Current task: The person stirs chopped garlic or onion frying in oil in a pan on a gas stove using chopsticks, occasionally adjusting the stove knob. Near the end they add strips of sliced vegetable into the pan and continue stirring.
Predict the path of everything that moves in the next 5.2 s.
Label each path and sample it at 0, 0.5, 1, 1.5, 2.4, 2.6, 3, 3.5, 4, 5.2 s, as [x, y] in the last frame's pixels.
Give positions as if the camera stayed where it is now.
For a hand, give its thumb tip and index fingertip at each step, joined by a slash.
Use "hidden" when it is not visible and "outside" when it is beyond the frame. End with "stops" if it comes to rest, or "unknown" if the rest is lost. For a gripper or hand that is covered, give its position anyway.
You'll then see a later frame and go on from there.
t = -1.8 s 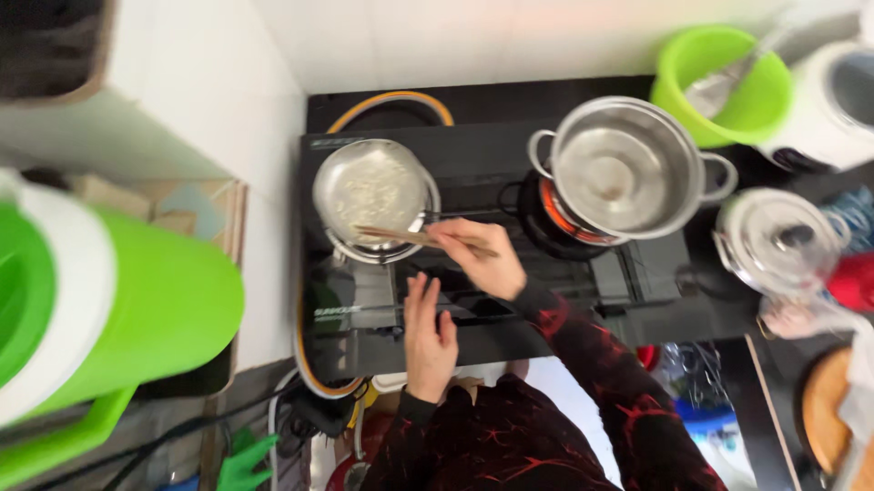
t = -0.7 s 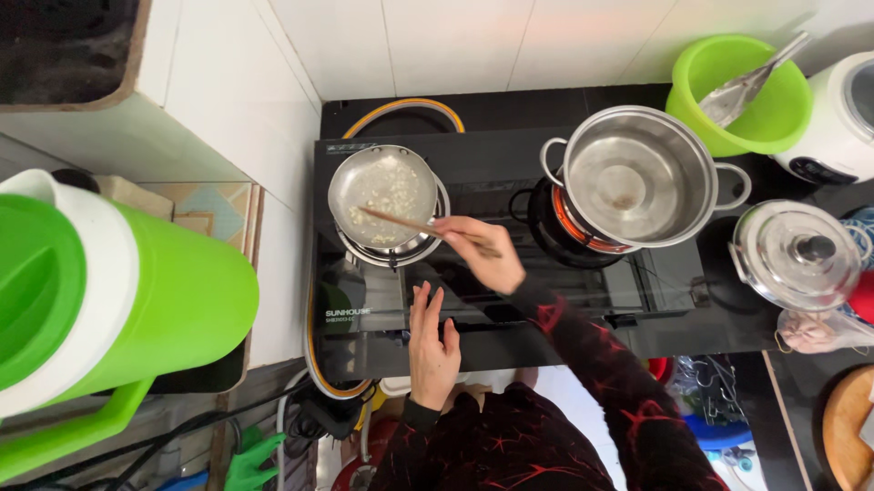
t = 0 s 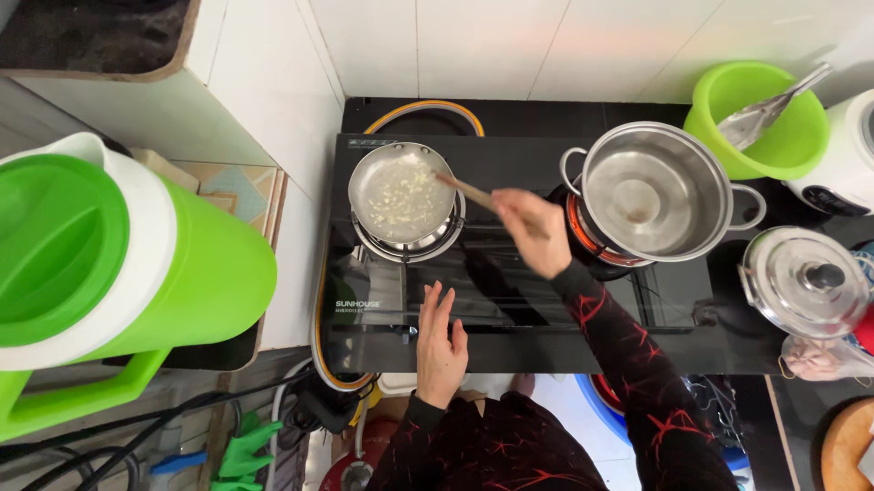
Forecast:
pair of wooden chopsticks: [490, 205] [483, 205] [473, 215] [471, 227] [488, 221] [468, 238] [481, 235] [443, 241] [469, 229] [481, 199]
right hand: [503, 211]/[496, 201] [502, 210]/[494, 204] [490, 223]/[483, 218] [494, 226]/[485, 220] [504, 230]/[498, 222] [488, 237]/[480, 229] [498, 245]/[492, 241] [469, 248]/[461, 244] [486, 244]/[483, 235] [495, 209]/[488, 197]

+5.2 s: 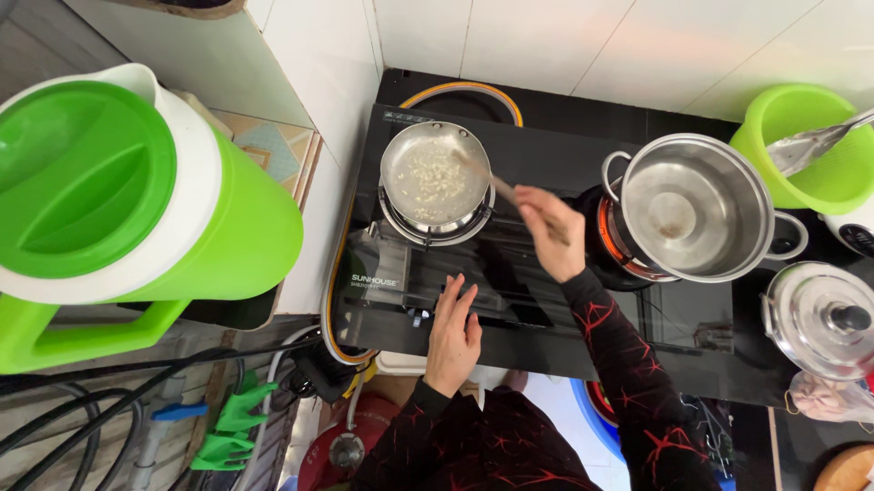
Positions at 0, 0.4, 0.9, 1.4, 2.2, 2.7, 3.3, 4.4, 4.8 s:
pair of wooden chopsticks: [511, 195] [520, 209] [501, 222] [479, 229] [499, 207] [526, 199] [532, 186] [512, 203] [473, 207]
right hand: [524, 207]/[518, 194] [550, 197]/[543, 198] [529, 216]/[519, 212] [498, 240]/[491, 235] [499, 209]/[493, 201] [538, 206]/[533, 197] [549, 187]/[543, 181] [529, 205]/[522, 196] [489, 203]/[480, 196]

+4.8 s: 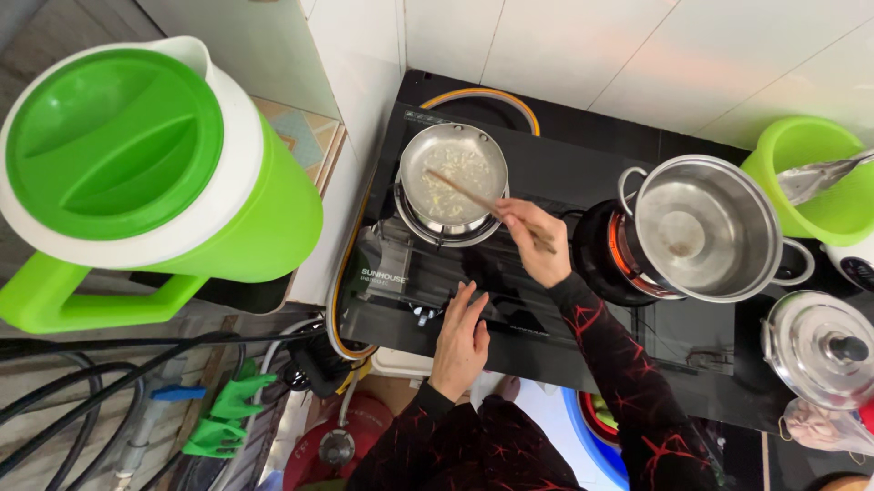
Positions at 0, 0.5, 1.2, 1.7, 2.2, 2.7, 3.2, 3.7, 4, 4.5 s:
pair of wooden chopsticks: [490, 209] [506, 228] [524, 230] [533, 203] [499, 223] [480, 190] [484, 190] [537, 215] [558, 208] [540, 209]
left hand: [481, 323]/[485, 294] [481, 325]/[485, 297] [492, 323]/[496, 295] [491, 318]/[495, 290] [490, 313]/[495, 283] [482, 315]/[485, 286] [481, 317]/[484, 290] [502, 327]/[505, 300] [546, 337]/[549, 311] [520, 304]/[522, 278]
right hand: [506, 207]/[498, 199] [528, 223]/[516, 217] [550, 224]/[540, 218] [547, 215]/[542, 205] [524, 228]/[516, 222] [485, 248]/[486, 226] [493, 245]/[496, 228] [544, 238]/[541, 227] [566, 222]/[565, 212] [547, 211]/[545, 201]

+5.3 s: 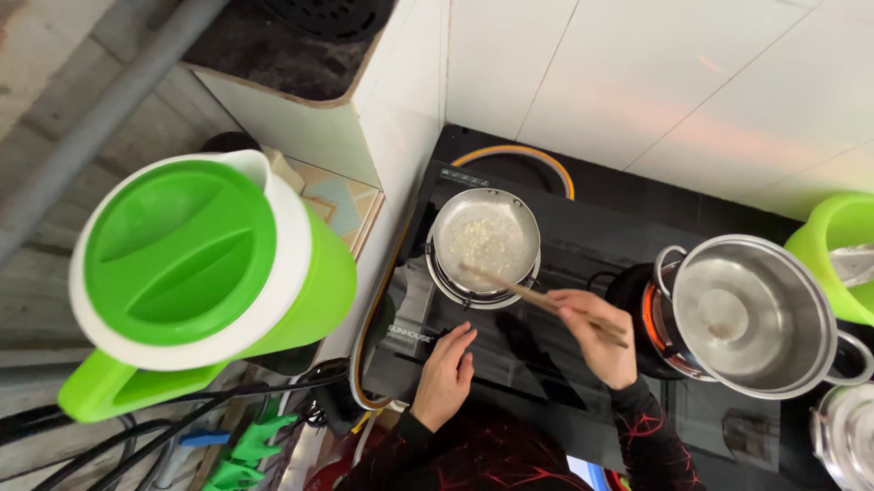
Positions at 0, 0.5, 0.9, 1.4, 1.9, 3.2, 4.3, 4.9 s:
pair of wooden chopsticks: [542, 301] [576, 334] [569, 344] [572, 358] [603, 371] [636, 396] [626, 382] [631, 374]
black stove knob: hidden hidden [467, 402] [461, 398] [477, 410] [497, 440] [495, 435] [491, 431]
left hand: [469, 355]/[472, 329] [452, 379]/[446, 370] [469, 395]/[452, 398] [458, 383]/[459, 396] [468, 387]/[473, 395] [488, 407]/[490, 418] [487, 404]/[487, 416] [486, 402]/[483, 414]
right hand: [567, 309]/[561, 303] [594, 361]/[590, 350] [580, 389]/[587, 377] [568, 406]/[580, 391] [600, 409]/[608, 398] [637, 417]/[636, 405] [626, 403]/[625, 389] [629, 394]/[631, 383]

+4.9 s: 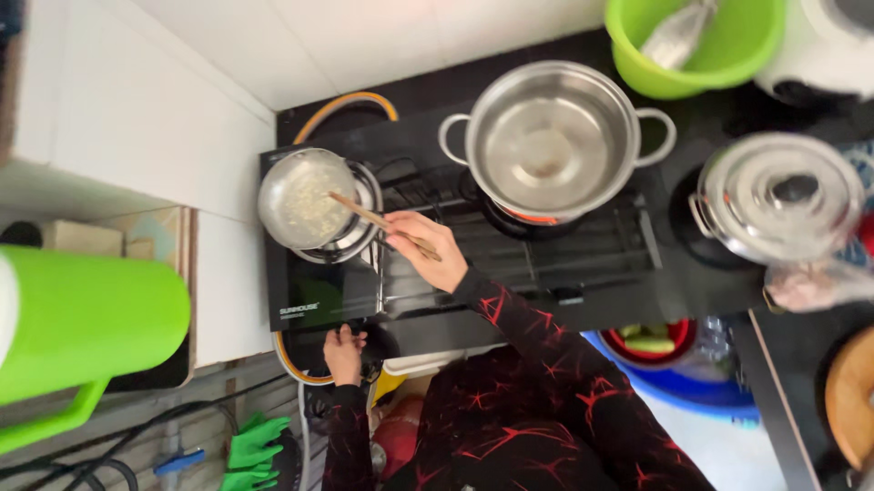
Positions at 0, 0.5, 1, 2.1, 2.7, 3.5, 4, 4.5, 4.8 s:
pair of wooden chopsticks: [384, 224] [337, 219] [315, 205] [303, 175] [281, 192] [292, 190] [280, 232] [298, 216] [305, 197]
black stove knob: [350, 329] [334, 320] hidden hidden hidden hidden hidden hidden hidden
left hand: [345, 309]/[352, 320] [333, 303]/[336, 315] [319, 295]/[313, 287] [298, 279]/[301, 270] [297, 281]/[301, 272] [304, 287]/[308, 278] stops
right hand: [391, 241]/[388, 231] [345, 226]/[338, 218] [332, 218]/[326, 210] [309, 154]/[312, 157] [291, 201]/[286, 192] [309, 211]/[300, 203] [300, 238]/[290, 233] [315, 221]/[308, 216] [314, 195]/[306, 187]

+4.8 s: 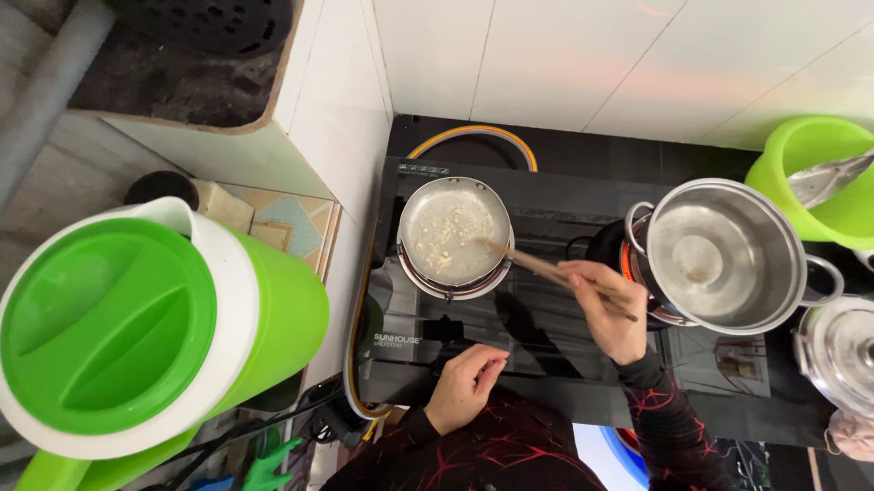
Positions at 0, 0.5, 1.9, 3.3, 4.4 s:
pair of wooden chopsticks: [557, 276] [524, 284] [519, 264] [536, 287] [526, 264]
left hand: [501, 365]/[504, 355] [498, 363]/[502, 354] [494, 358]/[498, 348] [495, 359]/[498, 349] [487, 345]/[490, 337]
right hand: [571, 278]/[563, 267] [547, 284]/[537, 275] [532, 285]/[531, 274] [550, 297]/[544, 283] [543, 293]/[539, 281]

